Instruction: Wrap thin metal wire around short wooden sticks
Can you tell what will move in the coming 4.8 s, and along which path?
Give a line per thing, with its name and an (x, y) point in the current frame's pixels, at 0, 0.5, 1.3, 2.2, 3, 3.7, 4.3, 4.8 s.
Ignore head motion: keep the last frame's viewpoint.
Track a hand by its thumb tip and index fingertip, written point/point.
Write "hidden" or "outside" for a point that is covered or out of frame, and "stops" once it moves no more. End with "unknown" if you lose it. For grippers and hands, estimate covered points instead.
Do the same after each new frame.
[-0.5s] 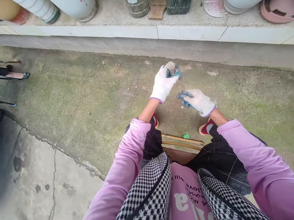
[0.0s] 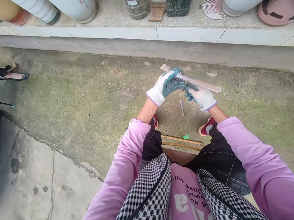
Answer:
thick wooden stick wound with wire: (190, 79) (174, 77) (178, 85) (179, 84) (182, 78) (184, 78) (179, 89) (180, 80)
thin wooden stick wound with wire: (181, 105) (183, 113) (182, 105) (182, 103) (171, 111) (188, 99) (182, 97) (177, 96)
left hand: (177, 67)/(179, 70) (179, 81)/(177, 75) (180, 81)/(177, 77) (181, 73)/(179, 70) (182, 71)/(180, 68) (173, 63)/(176, 67) (185, 76)/(182, 75) (177, 67)/(181, 64)
right hand: (184, 88)/(185, 92) (188, 89)/(188, 91) (190, 89)/(189, 90) (189, 85)/(191, 88) (175, 94)/(179, 98) (183, 91)/(182, 90) (186, 95)/(184, 96) (184, 86)/(185, 87)

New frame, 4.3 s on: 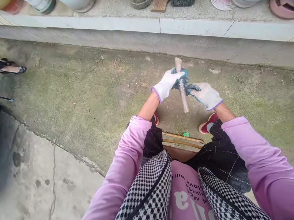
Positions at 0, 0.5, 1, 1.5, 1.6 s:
thick wooden stick wound with wire: (182, 86) (184, 76) (201, 69) (222, 59) (231, 53)
thin wooden stick wound with wire: (185, 94) (179, 93) (198, 82) (191, 104) (189, 102)
left hand: (188, 71)/(186, 71) (180, 62)/(185, 58) (186, 78)/(191, 70) (203, 99)/(196, 98) (205, 97)/(197, 97)
right hand: (188, 92)/(187, 93) (187, 82)/(188, 84) (195, 82)/(201, 80) (215, 74)/(212, 73) (222, 69)/(218, 70)

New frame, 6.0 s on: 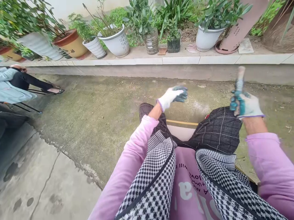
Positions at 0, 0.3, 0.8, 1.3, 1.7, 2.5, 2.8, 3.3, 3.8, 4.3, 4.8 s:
thick wooden stick wound with wire: (239, 87) (192, 104) (176, 113) (174, 109) (175, 110) (175, 109) (169, 107) (173, 107) (178, 108) (176, 104) (176, 113)
left hand: (186, 91)/(185, 90) (190, 105)/(187, 104) (174, 105)/(173, 107) (166, 100)/(170, 104) (166, 102)/(171, 103) (168, 102)/(171, 104) (172, 104)/(169, 104) (170, 102)/(169, 103) (171, 103)/(172, 105) (168, 101)/(170, 100) (175, 107)/(173, 107)
right hand: (228, 86)/(232, 93) (190, 109)/(192, 108) (178, 112)/(177, 114) (179, 115)/(178, 115) (178, 112)/(174, 108) (181, 110)/(182, 113) (178, 113)/(178, 116) (177, 115)/(177, 116) (181, 107)/(182, 110) (186, 104)/(185, 105) (182, 114)/(183, 115)

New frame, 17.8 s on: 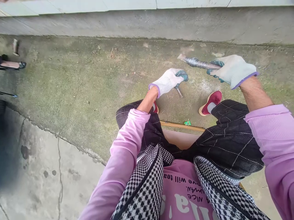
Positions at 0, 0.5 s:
thick wooden stick wound with wire: (199, 64) (191, 83)
thin wooden stick wound with wire: (179, 91) (173, 95)
left hand: (184, 80)/(184, 81) (182, 72)/(183, 73)
right hand: (207, 74)/(210, 73) (203, 91)/(202, 88)

